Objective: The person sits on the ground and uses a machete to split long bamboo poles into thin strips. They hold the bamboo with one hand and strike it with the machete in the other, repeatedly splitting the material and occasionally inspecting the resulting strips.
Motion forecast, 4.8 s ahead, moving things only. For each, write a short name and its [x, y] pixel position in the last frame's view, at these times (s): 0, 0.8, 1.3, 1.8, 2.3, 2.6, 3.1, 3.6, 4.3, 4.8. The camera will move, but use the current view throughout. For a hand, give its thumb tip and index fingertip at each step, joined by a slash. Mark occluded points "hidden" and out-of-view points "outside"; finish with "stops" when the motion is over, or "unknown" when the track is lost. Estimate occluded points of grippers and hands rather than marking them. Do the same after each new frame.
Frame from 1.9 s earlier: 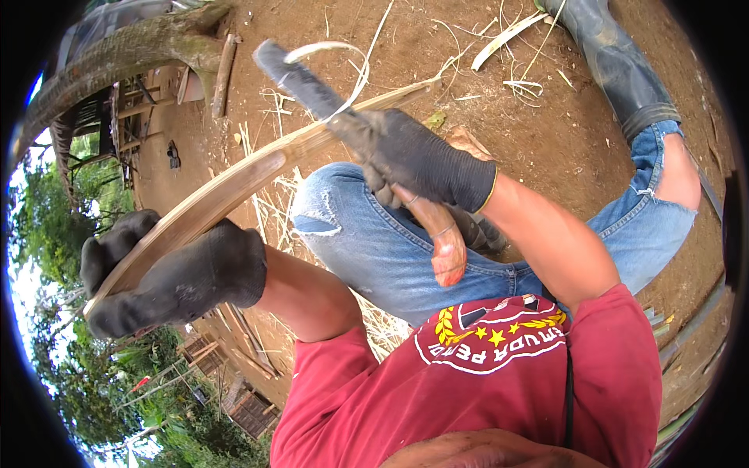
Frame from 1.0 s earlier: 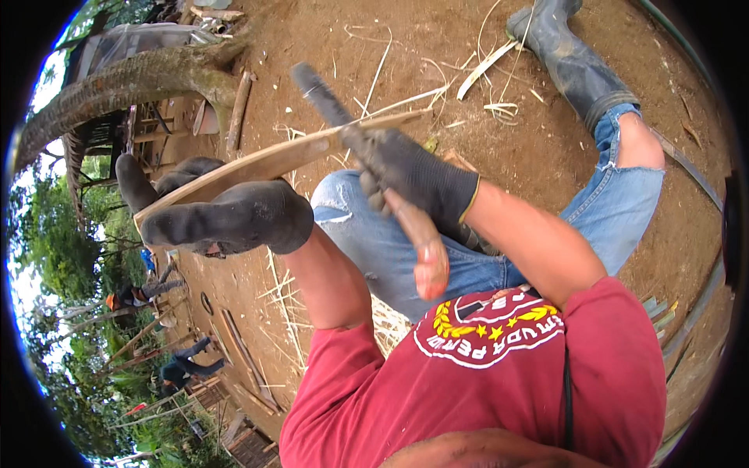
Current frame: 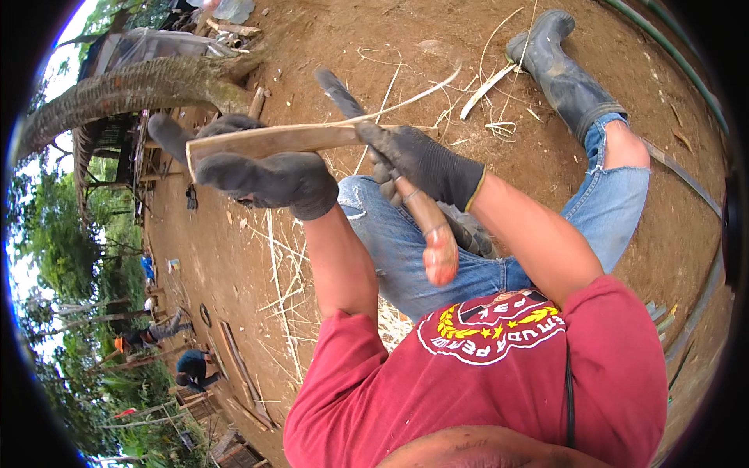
machete with wooden handle: [384, 158] [367, 168] [403, 156] [383, 146] [356, 170] [347, 168] [342, 169] [361, 168] [233, 233] [356, 182]
split bamboo slat: [304, 138] [295, 139] [310, 116] [310, 106] [308, 127] [299, 139] [301, 145] [308, 143] [304, 132] [298, 129]
left hand: [201, 187]/[170, 123] [233, 157]/[181, 140] [363, 135]/[353, 124] [379, 113]/[369, 105] [381, 122]/[380, 112] [379, 125]/[377, 117] [380, 122]/[377, 114] [369, 126]/[374, 120] [377, 119]/[379, 118] [348, 132]/[357, 132]
right hand: [361, 121]/[379, 162] [349, 128]/[359, 181] [399, 122]/[392, 149] [384, 103]/[370, 145] [344, 136]/[337, 169] [341, 142]/[336, 191] [337, 145]/[331, 177] [342, 174]/[340, 164] [192, 209]/[231, 239] [349, 132]/[341, 177]

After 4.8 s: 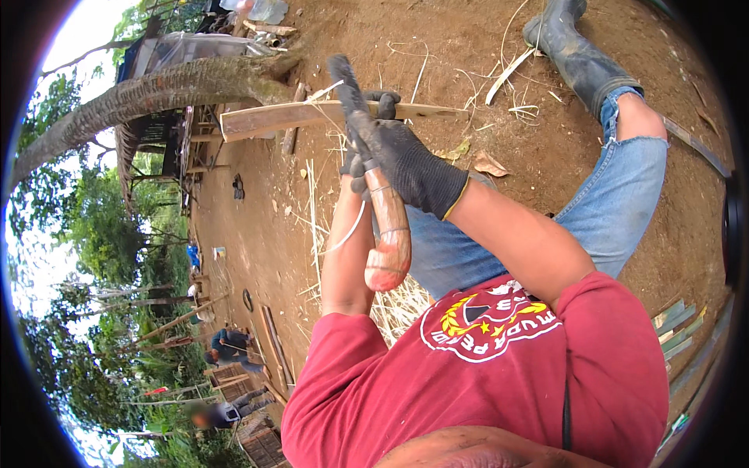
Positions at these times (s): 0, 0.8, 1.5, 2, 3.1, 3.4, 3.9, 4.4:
machete with wooden handle: [365, 150] [309, 161] [489, 63] [465, 118] [466, 114] [468, 112] [473, 112] [462, 117]
split bamboo slat: [328, 113] [333, 110] [341, 88] [361, 62] [374, 68] [375, 57] [385, 52] [365, 68]
left hand: [372, 115]/[381, 115] [388, 112]/[393, 112] [380, 87]/[379, 78] [361, 65]/[366, 54] [348, 50]/[353, 52] [263, 63]/[283, 68] [401, 57]/[396, 44] [269, 24]/[284, 12]
right hand: [355, 107]/[354, 147] [294, 176]/[301, 149] [477, 57]/[475, 54] [450, 136]/[459, 127] [452, 132]/[461, 127] [455, 128]/[463, 122] [463, 133]/[466, 124] [450, 138]/[460, 132]

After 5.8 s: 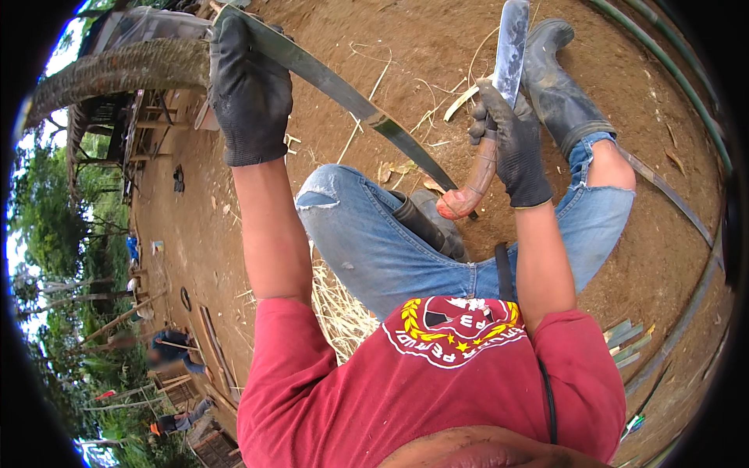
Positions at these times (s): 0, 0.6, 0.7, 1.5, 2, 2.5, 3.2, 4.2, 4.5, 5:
machete with wooden handle: [503, 99] [502, 108] [503, 110] [509, 117] [496, 113] [526, 104] [565, 114] [501, 100] [485, 94] [515, 107]
split bamboo slat: [351, 99] [360, 89] [360, 87] [400, 107] [474, 101] [508, 100] [535, 113] [504, 83] [494, 77] [477, 105]
left hand: [219, 36]/[231, 16] outside outside [375, 54]/[375, 51] [420, 87]/[413, 65] [392, 68]/[397, 66] [453, 127]/[453, 122] outside unknown
right hand: [485, 88]/[484, 90] [489, 102]/[485, 104] [490, 101]/[484, 104] [489, 110]/[488, 105] [476, 99]/[472, 104] [517, 90]/[505, 81] [571, 89]/[548, 71] [510, 121]/[488, 115] [497, 126]/[470, 125] [488, 106]/[486, 101]

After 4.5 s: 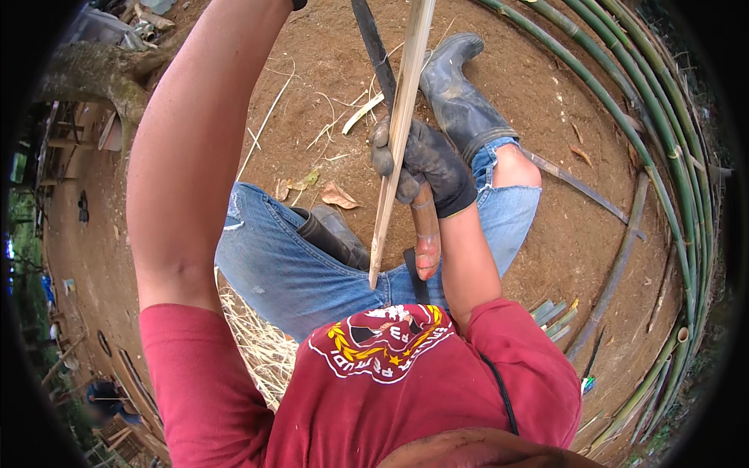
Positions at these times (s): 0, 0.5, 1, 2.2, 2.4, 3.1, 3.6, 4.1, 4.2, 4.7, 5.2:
machete with wooden handle: [393, 105] [423, 117] [458, 116] [413, 133] [418, 134] [331, 118] [272, 137] [280, 116] [239, 169] [334, 90] [249, 138]
split bamboo slat: [406, 88] [386, 116] [276, 95] [222, 137] [231, 133] [245, 206] [230, 224] [222, 210] [204, 216] [190, 206] [197, 214]
left hand: outside outside outside [39, 144]/[44, 133] [84, 120]/[105, 88] [233, 466]/[247, 378] outside/[253, 394] [238, 467]/[234, 373] [227, 467]/[222, 377] [190, 464]/[185, 380] outside/[199, 384]
right hand: [405, 136]/[376, 136] [396, 117]/[393, 112] [438, 106]/[432, 108] [393, 140]/[373, 141] [374, 155]/[368, 150] [335, 169]/[338, 140] [294, 168]/[304, 129] [289, 152]/[296, 120] [281, 160]/[289, 130] [320, 126]/[328, 110] [278, 165]/[278, 133]

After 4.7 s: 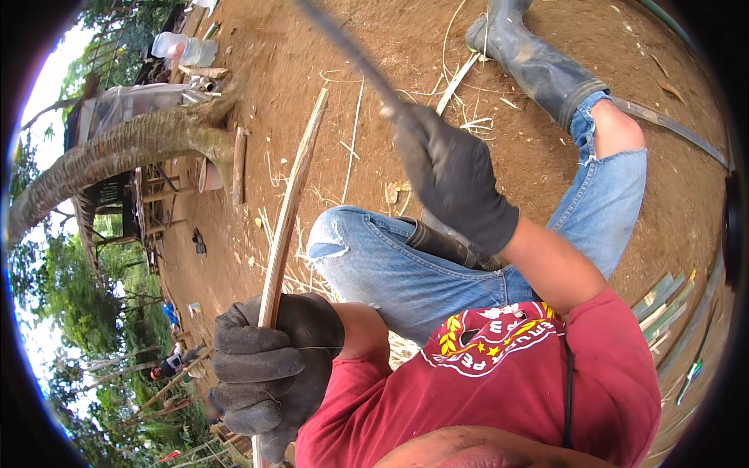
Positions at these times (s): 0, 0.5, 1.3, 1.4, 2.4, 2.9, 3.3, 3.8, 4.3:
machete with wooden handle: [392, 99] [324, 173] [416, 97] [408, 100] [435, 137] [446, 134] [498, 87] [445, 122] [465, 134]
split bamboo slat: [279, 257] [286, 264] [283, 244] [279, 246] [299, 185] [291, 184] [281, 187] [278, 193] [175, 217]
left hand: [281, 466]/[283, 406] outside/[294, 410] [185, 382]/[204, 347] [185, 381]/[201, 342] [208, 194]/[225, 183] [201, 206]/[209, 201] [210, 203]/[207, 206] [240, 184]/[208, 197] [167, 218]/[180, 173]
right hand: [391, 142]/[395, 121] [362, 190]/[351, 161] [385, 149]/[388, 113] [380, 158]/[382, 122] [428, 153]/[402, 155] [419, 164]/[425, 168] [468, 91]/[458, 79] [427, 159]/[436, 164] [456, 137]/[459, 144]

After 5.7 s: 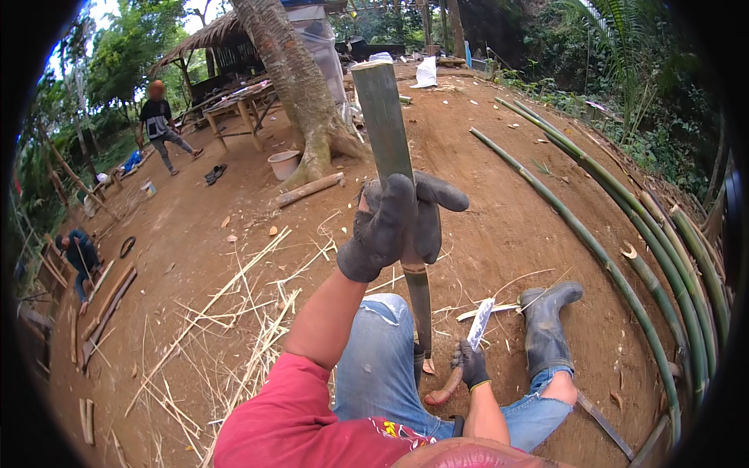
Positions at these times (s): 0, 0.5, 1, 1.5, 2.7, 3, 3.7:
machete with wooden handle: [470, 349] [550, 213] [563, 194] [594, 209] [523, 217] [559, 234] [505, 235]
split bamboo slat: [407, 228] [459, 247] [485, 263] [472, 263] [467, 266] [459, 262] [458, 259]
left hand: [391, 177]/[456, 198] [451, 199]/[477, 240] [489, 226]/[502, 259] [470, 218]/[492, 262] [465, 217]/[490, 250] [454, 210]/[486, 241] [445, 207]/[487, 223]
right hand: [463, 341]/[459, 344] [522, 216]/[515, 205] [535, 192]/[528, 189] [575, 193]/[568, 185] [497, 227]/[500, 222] [537, 224]/[536, 228] [479, 239]/[477, 233]

